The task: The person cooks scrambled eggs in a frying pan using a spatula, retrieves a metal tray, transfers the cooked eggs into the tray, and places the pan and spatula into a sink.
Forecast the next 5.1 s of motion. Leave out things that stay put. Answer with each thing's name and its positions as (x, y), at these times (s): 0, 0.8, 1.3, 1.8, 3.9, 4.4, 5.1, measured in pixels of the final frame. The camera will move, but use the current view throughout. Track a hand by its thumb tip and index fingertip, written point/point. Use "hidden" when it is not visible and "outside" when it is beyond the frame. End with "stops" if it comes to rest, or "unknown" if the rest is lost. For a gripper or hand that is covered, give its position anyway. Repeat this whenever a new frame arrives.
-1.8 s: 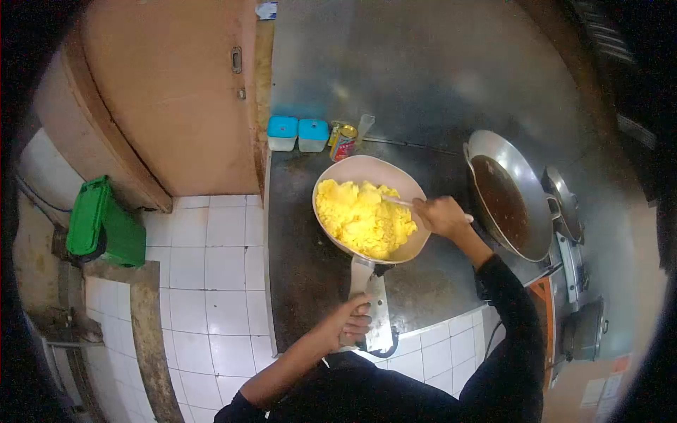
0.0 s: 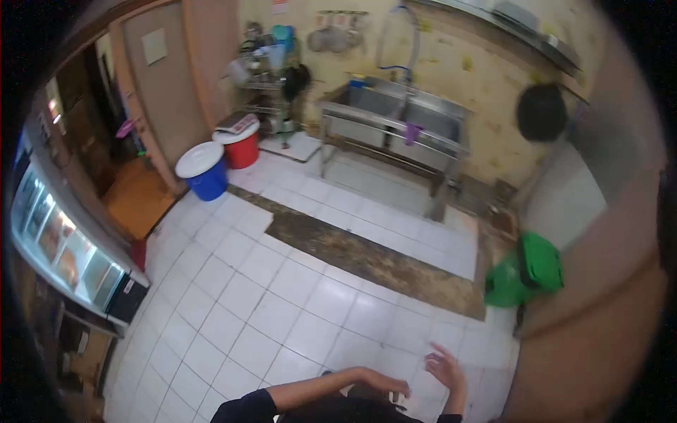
left hand: (404, 397)/(407, 402) (226, 221)/(228, 228) (207, 132)/(208, 135) (221, 129)/(222, 134) (360, 295)/(358, 293) unknown
right hand: (440, 376)/(442, 373) (276, 150)/(276, 154) (261, 111)/(259, 113) (255, 106)/(257, 108) outside unknown

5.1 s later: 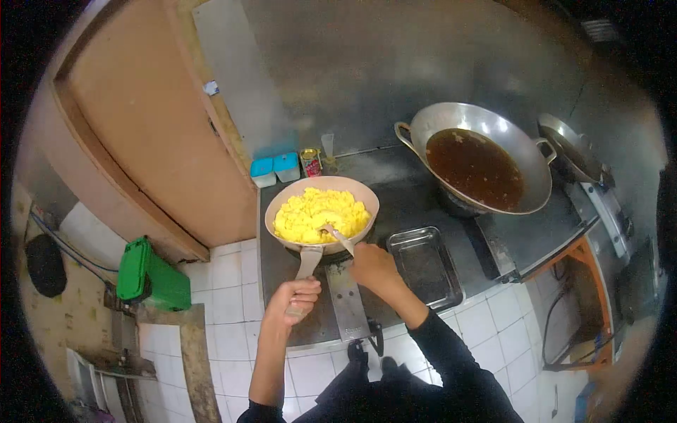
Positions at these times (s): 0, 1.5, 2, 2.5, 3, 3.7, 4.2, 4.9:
pink frying pan: (322, 213) (442, 247) (442, 250) (441, 244) (439, 246) (437, 247) (432, 246) (429, 242)
pink spatula: (344, 241) (473, 274) (444, 288) (451, 277) (432, 276) (450, 272) (430, 304) (442, 293)
scrambled eggs: (320, 215) (431, 255) (429, 262) (425, 260) (429, 259) stops
left hand: (313, 281)/(309, 280) (458, 278)/(446, 272) (462, 270)/(454, 267) (464, 254)/(459, 253) (456, 262)/(458, 263) (459, 259)/(461, 260) (454, 262)/(456, 263) (452, 260)/(453, 259)
right hand: (354, 264)/(360, 257) (507, 286)/(503, 280) (475, 300)/(471, 288) (481, 289)/(479, 283) (458, 291)/(455, 276) (476, 291)/(475, 286) (463, 319)/(459, 300) (473, 303)/(471, 293)

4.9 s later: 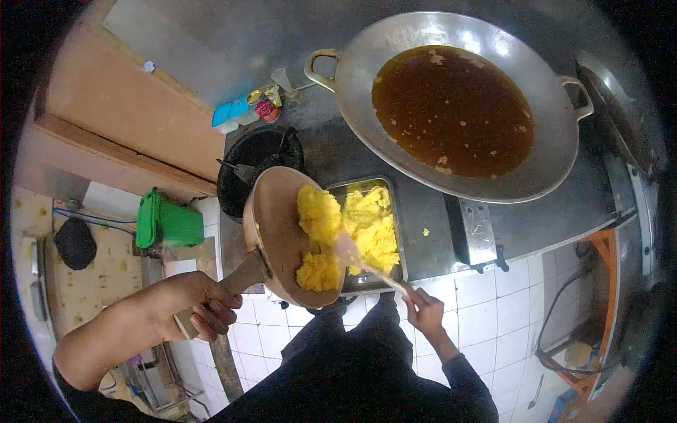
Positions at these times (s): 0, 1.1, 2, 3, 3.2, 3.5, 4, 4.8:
pink frying pan: (293, 237) (285, 236) (279, 243) (267, 250) (269, 251) (266, 252) (272, 249) (275, 255)
pink spatula: (376, 273) (382, 254) (369, 277) (353, 285) (367, 285) (385, 285) (359, 275) (374, 279)
left hand: (236, 300)/(226, 303) (236, 311)/(231, 309) (233, 319)/(229, 321) (229, 331)/(224, 331) (228, 331)/(225, 332) (227, 336)/(225, 334) (236, 344)/(234, 346) (251, 371)/(250, 364)
right hand: (407, 298)/(407, 286) (405, 287)/(405, 273) (394, 311)/(393, 293) (386, 312)/(381, 296) (398, 313)/(397, 300) (414, 316)/(414, 304) (383, 295)/(383, 285) (402, 305)/(405, 294)

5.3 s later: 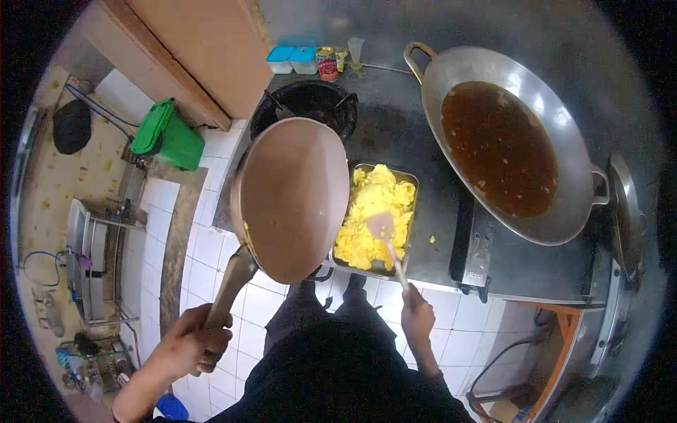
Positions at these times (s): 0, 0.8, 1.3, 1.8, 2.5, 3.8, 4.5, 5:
pink frying pan: (291, 200) (217, 168) (201, 165) (202, 159) (222, 143) (279, 105) (293, 109) (292, 109)
pink spatula: (395, 259) (416, 247) (383, 219) (364, 230) (370, 256) (284, 142) (324, 146) (324, 146)
left hand: (226, 335)/(226, 329) (124, 311)/(127, 303) (123, 278)/(126, 272) (123, 267)/(127, 262) (133, 246)/(137, 245) (236, 211)/(239, 202) (255, 195)/(254, 187) (255, 195)/(258, 189)
right hand: (406, 293)/(409, 287) (433, 288)/(439, 283) (388, 250)/(391, 251) (373, 264)/(374, 263) (381, 293)/(388, 292) (291, 146)/(285, 141) (341, 230)/(341, 220) (330, 236)/(333, 225)

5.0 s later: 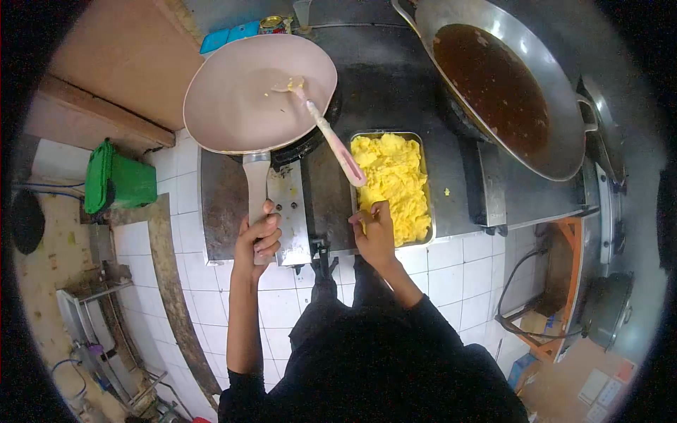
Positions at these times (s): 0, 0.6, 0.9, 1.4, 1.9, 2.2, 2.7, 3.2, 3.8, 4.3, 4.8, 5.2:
pink frying pan: (260, 95) (259, 93) (259, 93) (259, 93) (259, 93) (255, 92) (104, 271) (127, 373) (109, 398) (99, 375) (100, 366) (101, 364)
pink spatula: (326, 128) (326, 128) (326, 128) (326, 128) (326, 128) (305, 113) (113, 302) (147, 355) stops
small egg crumb: (446, 191) (446, 191) (449, 188) (279, 98) (241, 126) (241, 126) (241, 126) (241, 126) (241, 126) hidden hidden hidden
left hand: (271, 220)/(270, 211) (352, 250)/(358, 253) (363, 258)/(366, 261) (311, 263)/(316, 264) (231, 211)/(265, 219) (272, 221)/(270, 215) (162, 381)/(159, 369) (139, 389)/(141, 388) (116, 400)/(117, 400) (109, 385)/(110, 385) (110, 381)/(111, 380) (111, 379)/(114, 379)
right hand: (359, 227)/(358, 214) (459, 201)/(463, 189) (452, 192)/(455, 185) (315, 94)/(307, 85) (420, 176)/(422, 175) (306, 153)/(319, 130) (128, 352)/(121, 346) (132, 339)/(131, 335) (125, 344)/(128, 343) (78, 344)/(78, 344) stops

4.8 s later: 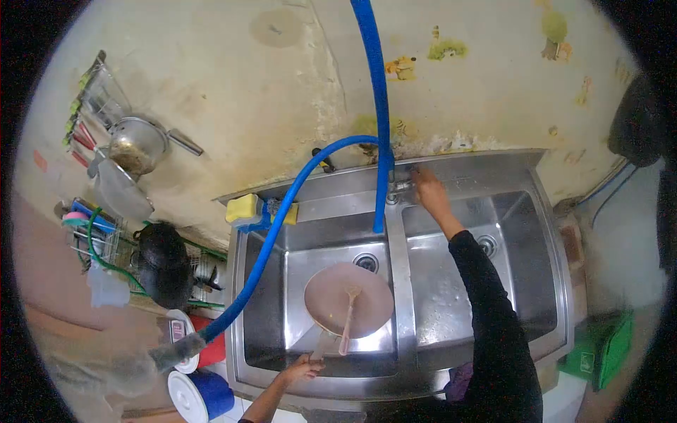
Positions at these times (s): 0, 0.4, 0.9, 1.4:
left hand: (323, 368)/(322, 363) (322, 358)/(322, 354) (326, 356)/(320, 343) (340, 364)/(335, 356)
right hand: (420, 187)/(415, 171) (422, 221)/(415, 203) (419, 239)/(419, 233) (418, 289)/(416, 293)

